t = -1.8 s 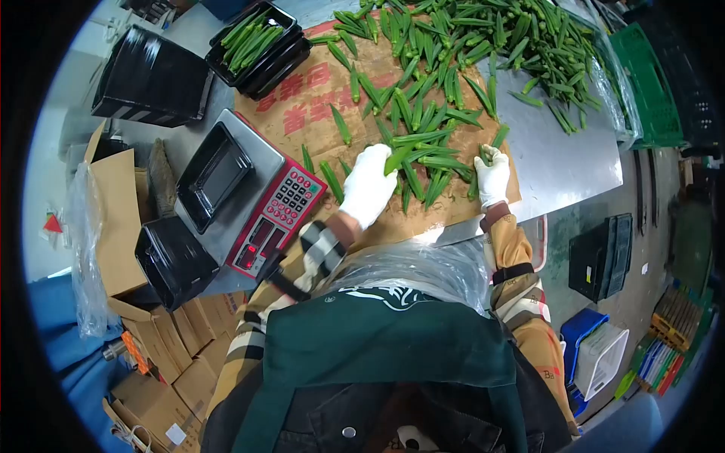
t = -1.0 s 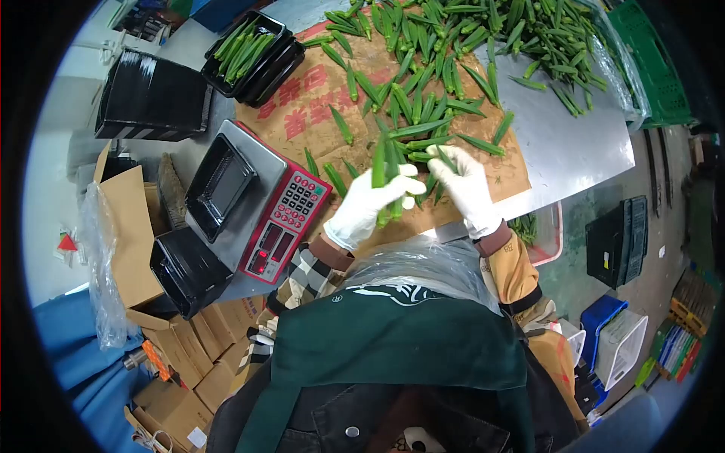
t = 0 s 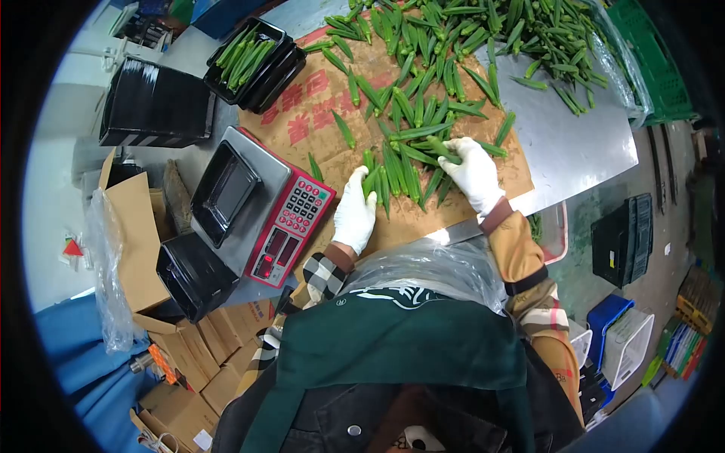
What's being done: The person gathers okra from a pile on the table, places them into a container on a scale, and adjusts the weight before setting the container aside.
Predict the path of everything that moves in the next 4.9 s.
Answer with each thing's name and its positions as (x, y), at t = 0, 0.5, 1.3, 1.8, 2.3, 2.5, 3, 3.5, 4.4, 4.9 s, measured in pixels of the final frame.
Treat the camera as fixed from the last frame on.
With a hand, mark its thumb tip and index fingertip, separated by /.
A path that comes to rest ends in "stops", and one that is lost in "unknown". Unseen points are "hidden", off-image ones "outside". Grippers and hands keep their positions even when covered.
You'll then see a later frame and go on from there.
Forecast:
black plastic tray: (225, 194) (225, 194) (225, 194) (225, 194) (225, 194) (225, 194) (225, 194) (225, 194) (226, 180) (296, 89)
bunch of green okra: (369, 181) (381, 158) (406, 151) (390, 162) (410, 189) (374, 190) (205, 204) (209, 205) (215, 190) (286, 94)
left hand: (377, 193)/(363, 164) (389, 186)/(365, 152) (413, 169)/(393, 150) (407, 180)/(391, 165) (408, 186)/(415, 173) (369, 187)/(373, 171) (183, 177)/(192, 164) (157, 241)/(163, 228) (210, 217)/(211, 212) (278, 128)/(278, 120)
right hand: (441, 161)/(446, 146) (419, 180)/(424, 160) (444, 139)/(445, 130) (474, 163)/(472, 162) (421, 167)/(422, 164) (382, 166)/(377, 164) (181, 184)/(190, 176) (400, 187)/(393, 193) (412, 200)/(406, 210) (413, 200)/(406, 211)

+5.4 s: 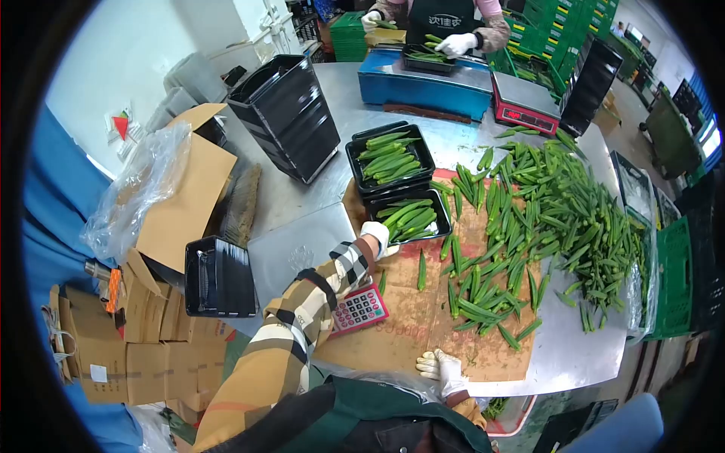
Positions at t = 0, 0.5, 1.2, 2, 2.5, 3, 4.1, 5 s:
black plastic tray: (408, 219) (391, 186) (374, 172) stops
black plastic tray: (215, 277) (215, 277) (215, 277) (221, 274) (317, 262) (335, 262) stops
stack of black trays filled with okra: (390, 160) (386, 128) (383, 118) stops
bunch of green okra: (408, 220) (392, 186) (376, 171) stops
bunch of green okra: hidden hidden hidden hidden hidden hidden (489, 346) (460, 341)
left hand: (396, 250)/(379, 243) (375, 207)/(359, 199) (328, 167)/(324, 168) (212, 268)/(209, 266) (316, 287)/(317, 285) (487, 319)/(507, 295) (416, 337)/(421, 326) (456, 347)/(462, 338)
right hand: (438, 349)/(425, 356) (438, 350)/(424, 357) (437, 348)/(423, 356) (438, 349)/(423, 354) (475, 334)/(469, 331) (492, 317)/(502, 313) (483, 350)/(492, 342) (458, 343)/(458, 335)

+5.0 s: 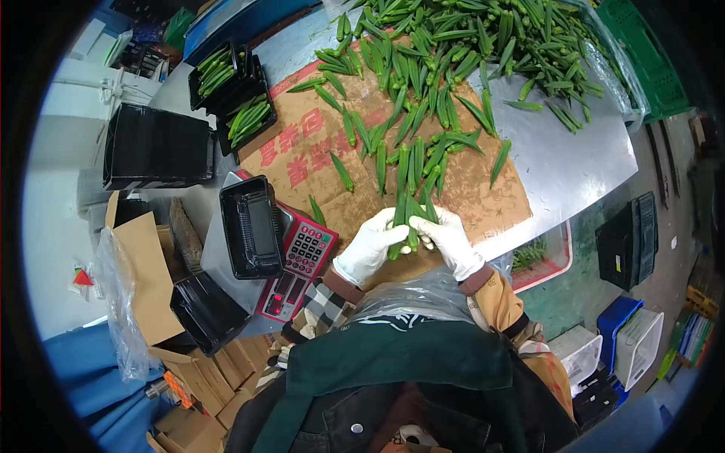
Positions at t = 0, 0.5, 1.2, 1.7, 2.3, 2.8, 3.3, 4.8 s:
bunch of green okra: (412, 220) (449, 174) (462, 165) (445, 157) (510, 155) (473, 158) (441, 146) (247, 233)
left hand: (407, 230)/(413, 215) (404, 171)/(382, 163) (380, 172)/(375, 170) (392, 158)/(380, 149) (418, 162)/(404, 149) (392, 150)/(382, 140) (383, 127)/(382, 122) (180, 247)/(188, 228)
right hand: (413, 222)/(410, 213) (436, 180)/(449, 170) (448, 183)/(452, 174) (436, 176)/(442, 157) (498, 163)/(513, 155) (463, 173)/(468, 158) (430, 164)/(456, 144) (324, 194)/(318, 182)

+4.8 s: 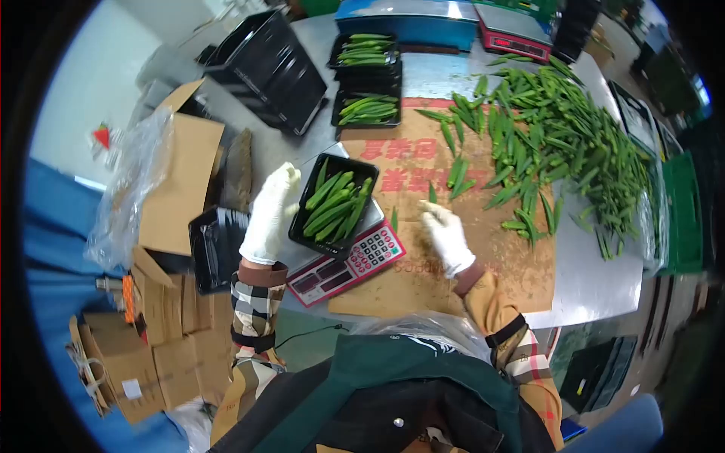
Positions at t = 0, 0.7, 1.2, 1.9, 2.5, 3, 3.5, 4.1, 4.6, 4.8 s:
black plastic tray: (333, 206) (333, 206) (357, 170) (365, 103) stops
black plastic tray: (217, 249) (217, 249) (217, 249) (217, 249) (225, 244) (195, 228) (330, 204) (333, 207) (328, 197) (328, 197)
bunch of green okra: (334, 206) (334, 206) (352, 170) (365, 101) stops
green okra pod: (432, 195) (450, 207) (439, 220) (438, 224) (398, 201) (401, 202) (471, 237) (479, 251) (502, 256) (574, 251)
left hand: (282, 177)/(290, 166) (261, 215)/(269, 209) (310, 166)/(311, 162) (266, 134)/(252, 118) (217, 248)/(220, 270) (231, 231)/(226, 231) (347, 244)/(335, 220) (375, 259)/(371, 241) (447, 244)/(447, 225) (493, 205)/(491, 188)
right hand: (424, 215)/(422, 202) (448, 229)/(449, 216) (440, 250)/(437, 232) (441, 251)/(437, 233) (392, 225)/(405, 212) (407, 218)/(407, 218) (473, 264)/(475, 255) (477, 278)/(482, 271) (506, 270)/(504, 262) (579, 255)/(576, 250)

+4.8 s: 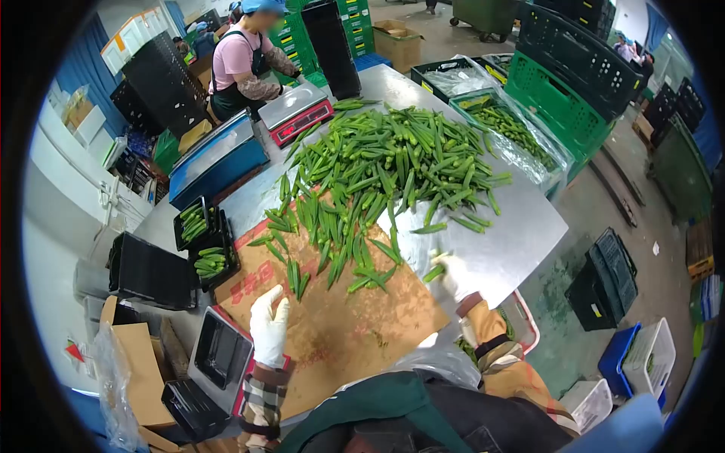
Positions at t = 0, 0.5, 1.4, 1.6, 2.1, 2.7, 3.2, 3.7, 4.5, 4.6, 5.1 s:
heap of green okra: (402, 159) (407, 163) (389, 173) (376, 184) (349, 215) (318, 274) stops
left hand: (285, 303)/(277, 291) (395, 177)/(390, 156) (372, 187)/(390, 163) (345, 231)/(354, 204) (330, 340)/(319, 316) (317, 369)/(306, 353) (320, 372)/(299, 359) (323, 375)/(304, 361) (344, 354)/(337, 326) (345, 354)/(347, 329) (329, 377)/(322, 357)
right hand: (438, 259)/(433, 257) (504, 176)/(503, 177) (393, 199)/(398, 195) (364, 233)/(367, 219) (350, 325)/(327, 301) (396, 294)/(374, 272) (351, 351)/(327, 333) (323, 360)/(314, 347) (386, 338)/(379, 312) (359, 352)/(346, 329) (385, 321)/(379, 307)

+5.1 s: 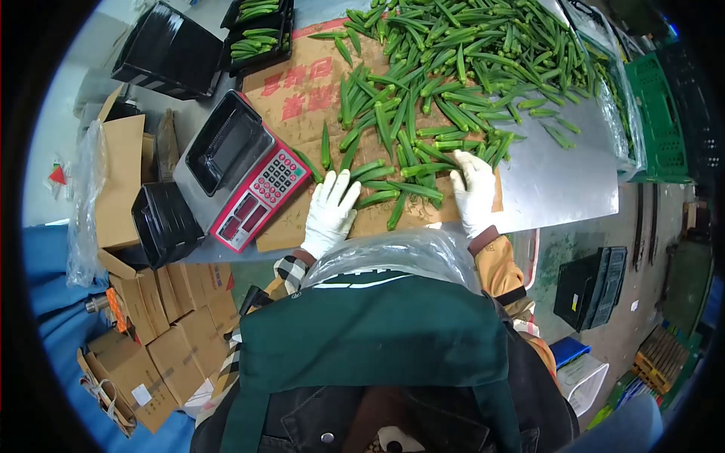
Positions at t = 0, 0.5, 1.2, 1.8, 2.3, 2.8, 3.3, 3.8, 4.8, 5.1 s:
small handful of okra pods: hidden hidden hidden hidden (459, 183) (441, 171) (479, 204) (512, 225) (437, 207) (435, 199)
green okra pod: (377, 198) (377, 198) (377, 198) (377, 198) (377, 198) (377, 198) (377, 198) (378, 198) (378, 196) (396, 205)
left hand: (350, 214)/(357, 184) (340, 208)/(319, 178) (345, 207)/(319, 175) (344, 205)/(319, 174) (344, 208)/(319, 176) (344, 208)/(320, 176) (343, 207)/(321, 174) (370, 210)/(375, 187) (373, 207)/(370, 186) (388, 216)/(388, 192)
right hand: (455, 173)/(458, 154) (401, 145)/(411, 133) (420, 193)/(434, 184) (545, 249)/(554, 241) (450, 198)/(456, 186) (441, 173)/(436, 171) (479, 213)/(471, 205) (500, 227)/(504, 217) (426, 219)/(429, 211) (419, 214)/(419, 203)

